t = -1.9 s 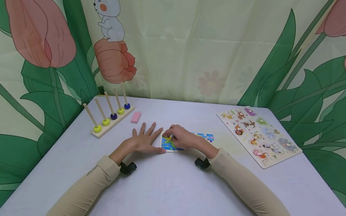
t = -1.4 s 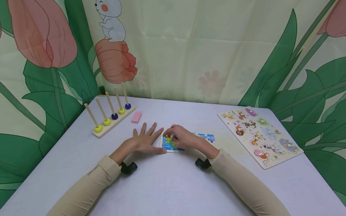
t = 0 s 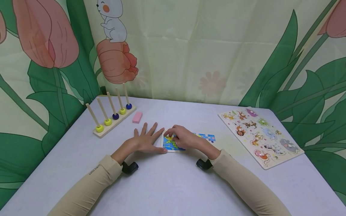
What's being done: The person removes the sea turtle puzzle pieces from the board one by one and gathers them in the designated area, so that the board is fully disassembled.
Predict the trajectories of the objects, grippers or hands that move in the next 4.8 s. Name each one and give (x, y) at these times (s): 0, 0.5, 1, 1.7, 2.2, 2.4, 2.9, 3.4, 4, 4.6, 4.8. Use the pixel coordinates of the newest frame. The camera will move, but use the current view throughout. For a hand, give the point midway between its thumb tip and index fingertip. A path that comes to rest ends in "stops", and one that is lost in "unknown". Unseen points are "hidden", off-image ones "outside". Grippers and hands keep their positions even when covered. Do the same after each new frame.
blue and yellow puzzle piece: (168, 140) (168, 140) (168, 139) (168, 139) (170, 139) (173, 139) (182, 141) (191, 143) stops
right hand: (171, 138) (172, 138) (168, 141) (168, 141) (171, 141) (173, 141) (183, 144) (192, 146) (195, 146) stops

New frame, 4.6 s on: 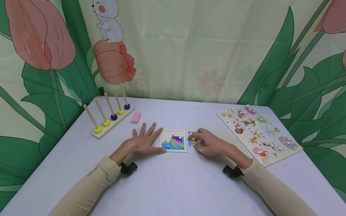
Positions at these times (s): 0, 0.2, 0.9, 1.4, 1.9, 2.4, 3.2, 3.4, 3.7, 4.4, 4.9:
right hand: (193, 144) (193, 145) (185, 142) (178, 139) (176, 139) stops

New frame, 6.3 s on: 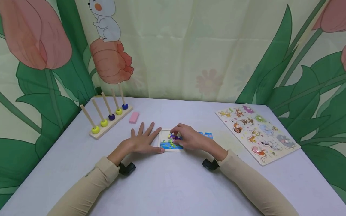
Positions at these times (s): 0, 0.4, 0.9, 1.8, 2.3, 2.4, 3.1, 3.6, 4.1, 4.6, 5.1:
purple and yellow-green puzzle piece: (172, 137) (174, 137) (181, 138) (199, 141) (200, 142) (200, 142) (201, 141) (200, 141) hidden hidden hidden
right hand: (173, 139) (174, 139) (182, 139) (200, 142) (203, 143) (203, 143) (203, 142) (198, 141) (186, 141) (179, 141) (179, 142)

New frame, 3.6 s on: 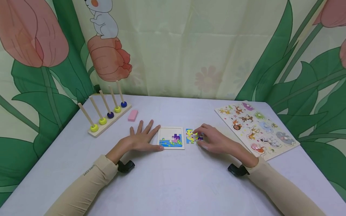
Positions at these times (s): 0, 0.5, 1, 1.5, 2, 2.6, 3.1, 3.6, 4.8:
right hand: (197, 139) (185, 139) (178, 140) (178, 140) (177, 140) (179, 138) stops

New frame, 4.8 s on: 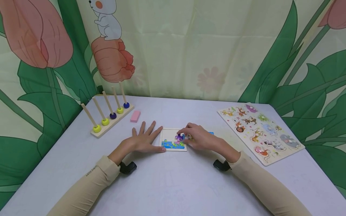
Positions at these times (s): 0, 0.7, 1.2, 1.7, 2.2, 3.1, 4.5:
purple and blue puzzle piece: (181, 137) (194, 137) (204, 139) (211, 141) stops
right hand: (182, 139) (196, 140) (205, 142) (213, 143) (214, 144) (214, 144) (211, 141)

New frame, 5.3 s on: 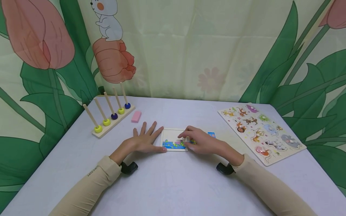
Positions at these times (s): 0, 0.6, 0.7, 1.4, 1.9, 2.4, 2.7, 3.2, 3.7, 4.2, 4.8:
blue water-pattern puzzle piece: (167, 145) (167, 145) (167, 145) (167, 145) (167, 145) (167, 145) (166, 145) (166, 145) (167, 144) (169, 144) (182, 144)
right hand: (183, 142) (172, 144) (170, 144) (169, 144) (170, 144) (169, 144) (169, 144) (169, 145) (169, 146) (172, 144) (185, 145)

